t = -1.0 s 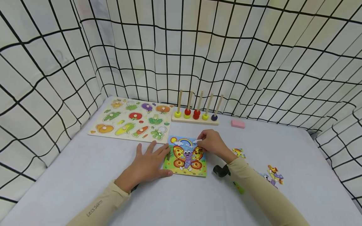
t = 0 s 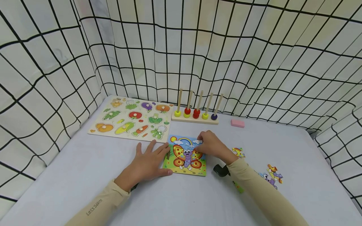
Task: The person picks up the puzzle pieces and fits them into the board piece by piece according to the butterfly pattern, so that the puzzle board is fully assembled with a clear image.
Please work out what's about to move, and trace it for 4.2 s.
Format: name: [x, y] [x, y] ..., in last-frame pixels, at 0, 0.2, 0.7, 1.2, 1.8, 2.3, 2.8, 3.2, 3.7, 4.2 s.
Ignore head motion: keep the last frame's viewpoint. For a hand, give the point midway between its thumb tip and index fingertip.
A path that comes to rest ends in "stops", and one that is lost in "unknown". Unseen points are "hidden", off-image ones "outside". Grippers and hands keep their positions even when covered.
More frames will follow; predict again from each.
right hand: [189, 145] [189, 147] [189, 147] [190, 148] [189, 149] [189, 148] [192, 144] [207, 142] [225, 145] [231, 156]

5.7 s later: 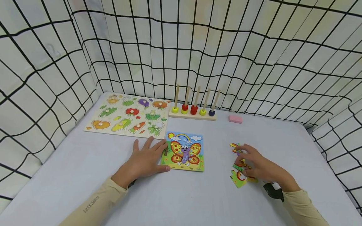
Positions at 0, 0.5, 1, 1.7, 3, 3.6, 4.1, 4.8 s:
green and orange wing puzzle piece: [240, 164] [240, 164] [240, 163] [242, 164] [237, 163] [225, 158] [212, 156] [191, 152]
right hand: [232, 169] [232, 170] [230, 164] [231, 165] [230, 161] [220, 157] [207, 153] [188, 148]

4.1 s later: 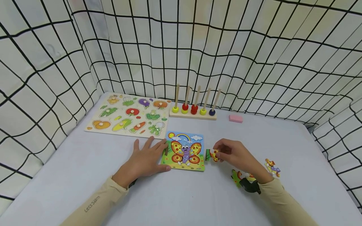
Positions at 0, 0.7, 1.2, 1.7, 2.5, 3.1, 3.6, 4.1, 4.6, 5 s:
green and orange wing puzzle piece: [213, 156] [192, 151] [179, 148] [173, 147] stops
right hand: [208, 152] [188, 148] [178, 145] [173, 144] [169, 144] [170, 143] [171, 143] [170, 145] [167, 150] [167, 150]

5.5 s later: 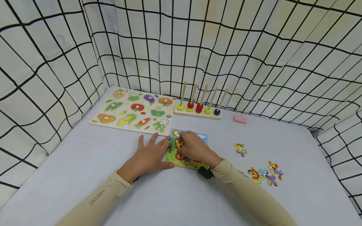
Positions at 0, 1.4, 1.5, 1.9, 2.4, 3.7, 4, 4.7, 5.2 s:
right hand: [171, 147] [169, 148] [170, 146] [181, 139] [198, 138] [247, 147] [257, 151] [257, 167] [257, 170]

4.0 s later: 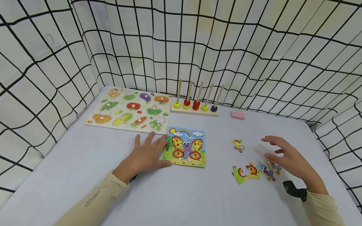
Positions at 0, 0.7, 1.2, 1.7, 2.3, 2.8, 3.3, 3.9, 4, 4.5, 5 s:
purple butterfly face puzzle piece: [266, 171] [266, 171] [266, 171] [266, 170] [268, 170] [268, 170] [269, 171] [267, 169] [267, 169] [268, 168] [261, 162]
right hand: [255, 147] [254, 163] [254, 166] [254, 169] [255, 173] [254, 173] [255, 175] [256, 169] [257, 170] [260, 164] [254, 159]

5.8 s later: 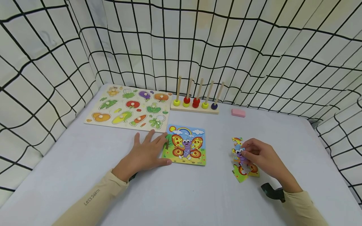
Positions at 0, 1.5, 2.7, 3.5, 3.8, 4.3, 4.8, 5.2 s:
purple butterfly face puzzle piece: [241, 155] [198, 144] [186, 144] stops
right hand: [234, 151] [194, 139] [180, 137] [180, 138] stops

